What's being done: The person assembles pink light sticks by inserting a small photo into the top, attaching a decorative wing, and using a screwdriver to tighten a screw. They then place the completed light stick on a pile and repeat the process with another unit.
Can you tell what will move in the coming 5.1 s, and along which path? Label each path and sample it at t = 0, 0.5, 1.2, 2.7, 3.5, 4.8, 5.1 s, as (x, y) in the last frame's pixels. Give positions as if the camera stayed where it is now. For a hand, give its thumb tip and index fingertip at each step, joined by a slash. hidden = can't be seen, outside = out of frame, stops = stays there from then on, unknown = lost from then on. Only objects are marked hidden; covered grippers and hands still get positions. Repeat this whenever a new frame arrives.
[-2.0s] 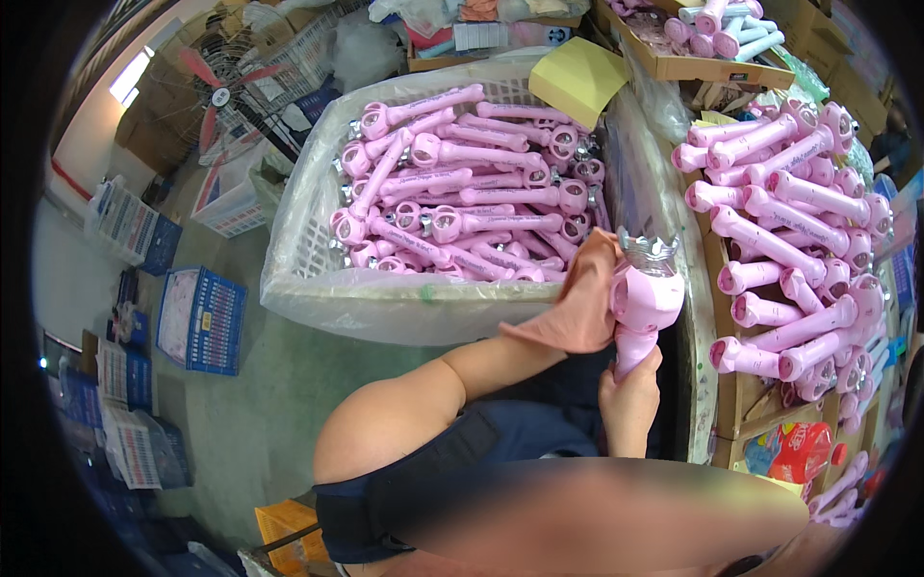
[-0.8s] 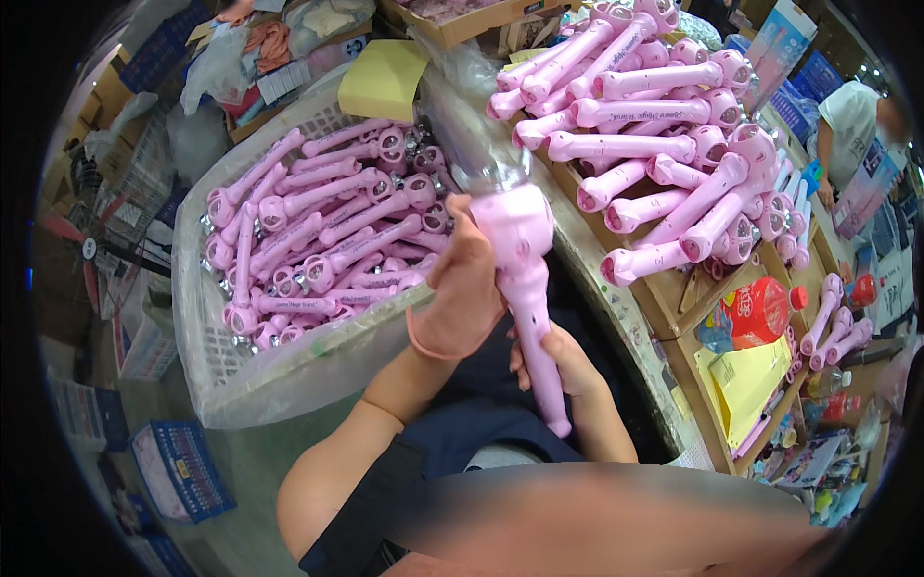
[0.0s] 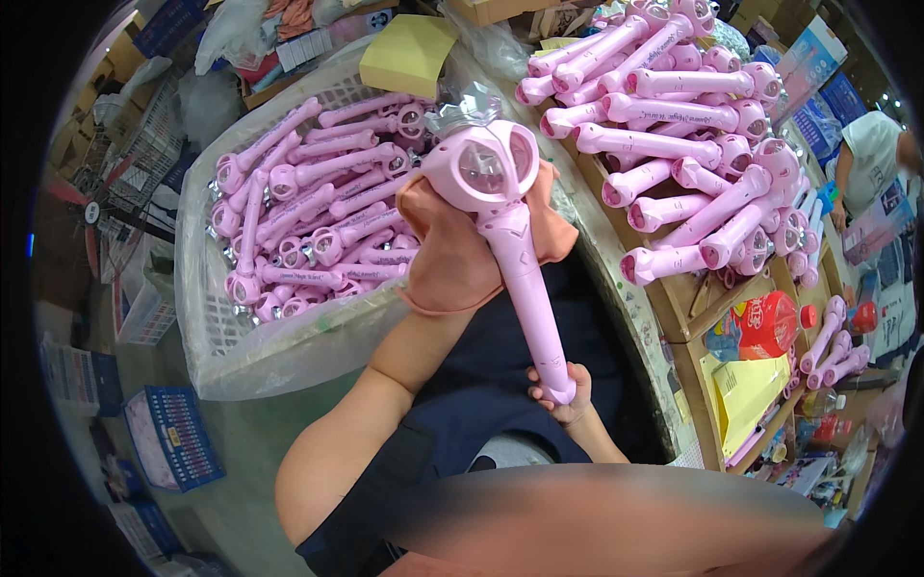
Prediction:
pink light stick with silver crown: (508, 238) (515, 233) (517, 250) (607, 329) (594, 286) (501, 214) (542, 222)
peach cloth: (459, 252) (463, 263) (465, 272) (539, 341) (527, 327) (461, 235) (499, 276)
left hand: (476, 183)/(531, 203) (542, 212)/(525, 184) (538, 232)/(555, 226) (620, 381)/(637, 320) (620, 323)/(621, 273) (490, 170)/(494, 189) (589, 281)/(581, 263)
right hand: (577, 365)/(533, 358) (550, 352)/(541, 342) (564, 341)/(524, 356) (653, 346)/(664, 327) (680, 375)/(682, 377) (541, 352)/(563, 317) (558, 369)/(522, 349)

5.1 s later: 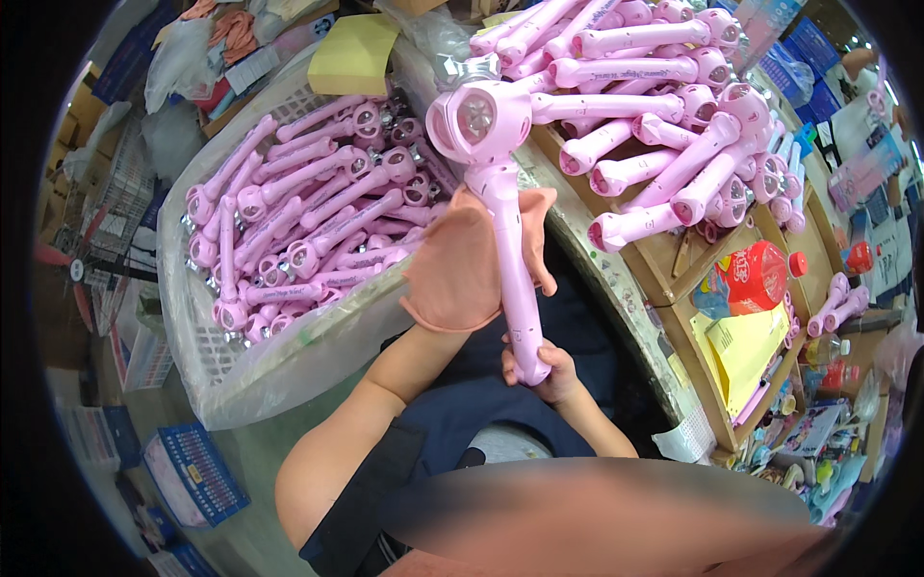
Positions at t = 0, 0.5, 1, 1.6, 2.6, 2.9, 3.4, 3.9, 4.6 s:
pink light stick with silver crown: (498, 202) (509, 217) (519, 218) (517, 204) (504, 214) (488, 222) (502, 216) (515, 210) (525, 233)
peach cloth: (459, 264) (476, 290) (470, 289) (463, 273) (471, 287) (447, 250) (472, 276) (465, 258) (474, 279)
left hand: (552, 256)/(543, 238) (523, 273)/(518, 250) (528, 261)/(520, 229) (526, 253)/(516, 236) (537, 280)/(536, 247) (473, 180)/(525, 213) (526, 249)/(534, 246) (515, 197)/(531, 232) (517, 228)/(535, 239)
right hand: (539, 349)/(502, 333) (492, 347)/(508, 317) (569, 218)/(590, 183) (482, 353)/(488, 323) (484, 356)/(496, 330) (480, 367)/(486, 341) (487, 364)/(493, 338) (505, 346)/(486, 343) (552, 210)/(595, 167)

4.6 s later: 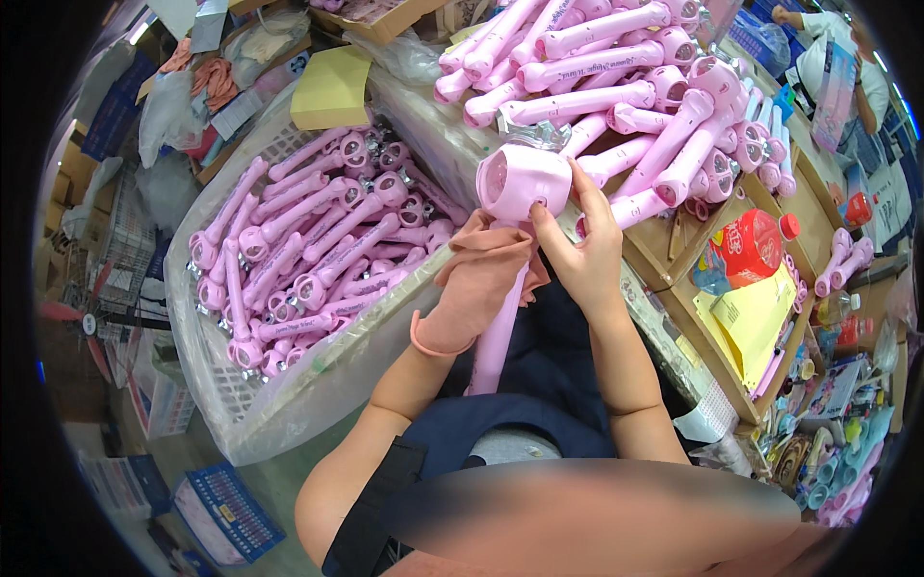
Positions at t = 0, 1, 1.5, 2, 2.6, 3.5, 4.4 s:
pink light stick with silver crown: (513, 238) (487, 240) (481, 252) (446, 246) (511, 255) (511, 264) (444, 236)
peach cloth: (471, 288) (444, 272) (448, 282) (456, 270) (486, 262) (470, 278) (451, 279)
small screwdriver: hidden hidden hidden hidden (599, 306) (596, 287) hidden
left hand: (504, 234)/(525, 242) (459, 191)/(501, 191) (444, 200)/(507, 196) (409, 203)/(484, 216) (483, 207)/(525, 223) (496, 236)/(520, 242) (401, 208)/(461, 216)
right hand: (535, 212)/(571, 164) (531, 209)/(547, 152) (524, 233)/(533, 170) (644, 306)/(654, 297) (613, 327)/(625, 315) (603, 303)/(613, 288) (650, 289)/(658, 280)

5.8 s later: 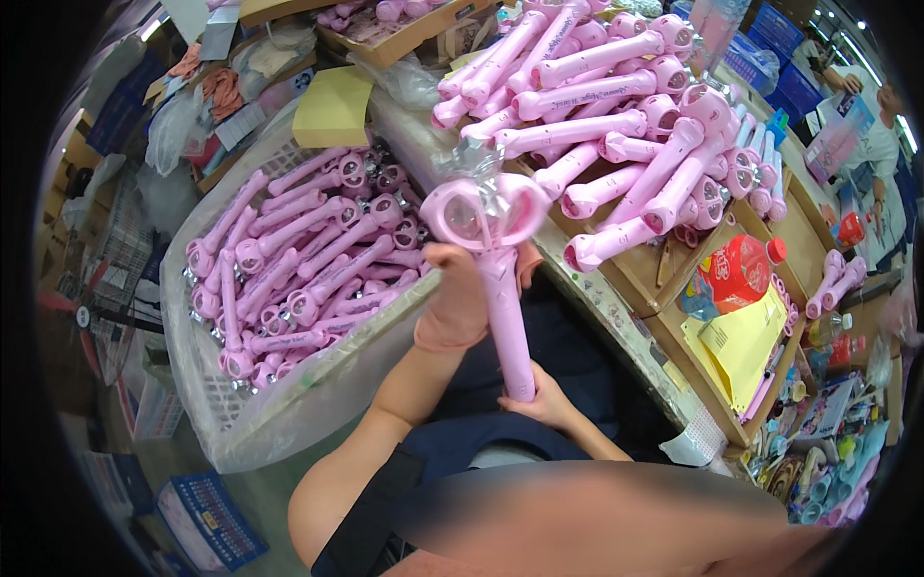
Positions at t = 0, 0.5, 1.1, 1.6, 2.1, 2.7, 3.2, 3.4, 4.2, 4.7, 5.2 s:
pink light stick with silver crown: (497, 260) (500, 252) (492, 264) (492, 259) (501, 261) (481, 274) (505, 294) (500, 304) (462, 295) (415, 321) (428, 432)
peach cloth: (453, 300) (475, 317) (429, 267) (280, 284) (303, 273) stops
plastic bottle with red label: (733, 276) (733, 276) (733, 276) (733, 276) (733, 276) (747, 266) (751, 235) stops
yellow sticker sheet: (744, 340) (744, 340) (744, 340) (744, 340) (744, 340) (744, 340) (744, 340) (729, 329) (722, 381) (596, 312) (624, 331)
left hand: (459, 234)/(529, 261) (522, 273)/(527, 260) (406, 190)/(455, 188) (305, 260)/(327, 250) (509, 318)/(517, 277) (471, 305)/(474, 285) (479, 339)/(491, 308) (473, 348)/(483, 323) (438, 345)/(502, 310) (420, 313)/(467, 321) (471, 431)/(499, 393)
right hand: (496, 400)/(501, 369) (502, 391)/(509, 362) (503, 409)/(505, 377) (501, 405)/(497, 372) (490, 398)/(499, 363) (726, 258)/(762, 269) (732, 267)/(747, 263) (748, 286)/(761, 286) (787, 384)/(798, 383) (681, 308)/(698, 288) (709, 332)/(730, 306)

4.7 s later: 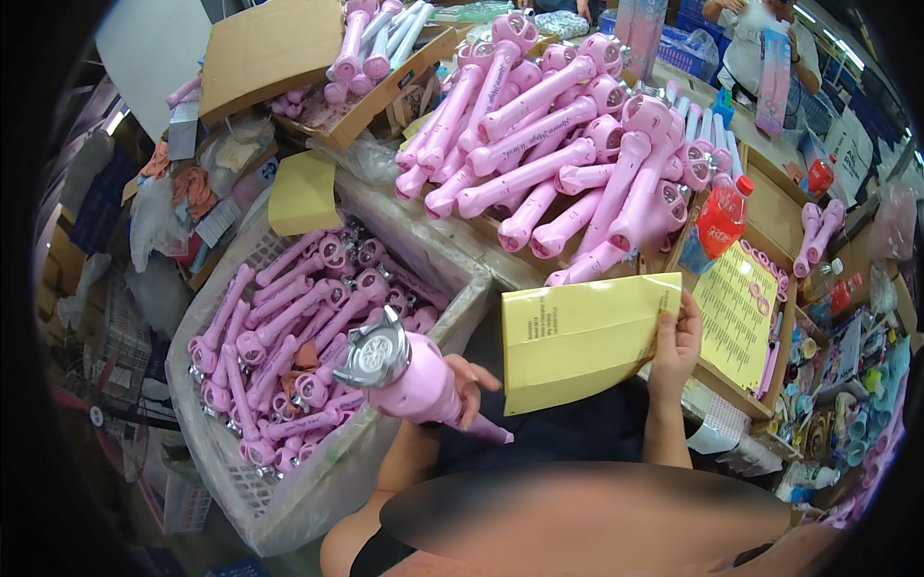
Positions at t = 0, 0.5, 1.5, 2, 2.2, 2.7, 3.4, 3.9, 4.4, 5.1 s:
pink light stick with silver crown: (419, 385) (454, 480) stops
yellow sticker sheet: (585, 339) (615, 350) (586, 376) (582, 374) (580, 377) (580, 382) (579, 380) (577, 377) stops
left hand: (423, 377)/(467, 375) (493, 474)/(512, 434) (527, 367)/(547, 352) (521, 358)/(546, 346) (518, 359)/(541, 347) (522, 371)/(546, 364) (523, 372)/(550, 357) stops
right hand: (665, 313)/(679, 289) (697, 327)/(712, 297) (552, 360)/(545, 331) (547, 357)/(544, 332) (545, 362)/(537, 338) (549, 370)/(536, 351) (551, 367)/(534, 352) (551, 366)/(552, 340) stops

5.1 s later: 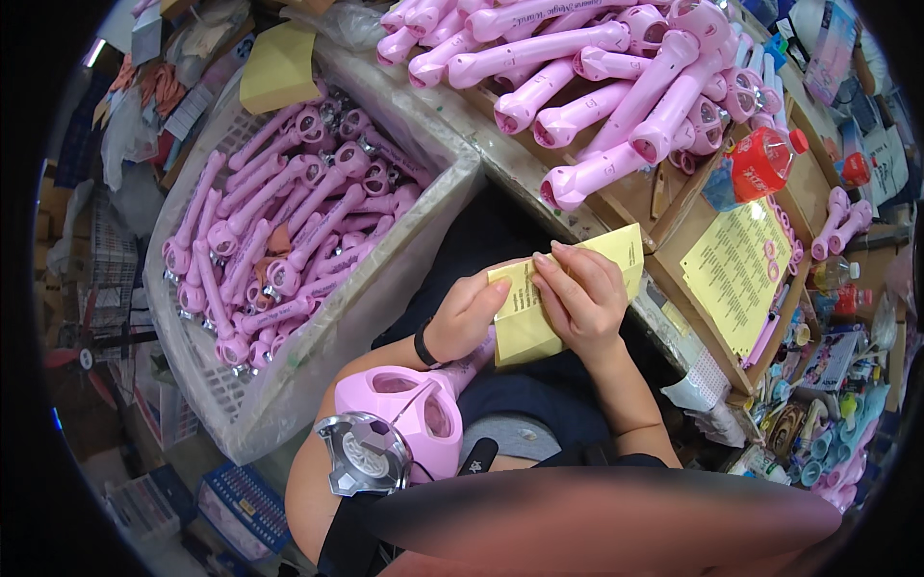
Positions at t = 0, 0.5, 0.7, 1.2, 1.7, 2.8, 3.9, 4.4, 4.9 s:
yellow sticker sheet: (562, 297) (563, 299) (563, 301) (563, 300) (566, 302) (563, 309) (559, 321) (558, 315) (575, 315)
left hand: (503, 283)/(531, 264) (505, 288)/(534, 268) (507, 288)/(536, 270) (505, 281)/(534, 265) (509, 287)/(536, 283) (507, 293)/(537, 280) (507, 283)/(536, 277) (504, 279)/(541, 271) (496, 301)/(543, 286)
right hand: (536, 276)/(540, 255) (539, 282)/(534, 259) (540, 282)/(535, 262) (540, 281)/(531, 262) (532, 282)/(521, 262) (535, 291)/(529, 268) (533, 296)/(528, 267) (545, 329)/(544, 297) (634, 299)/(678, 232)

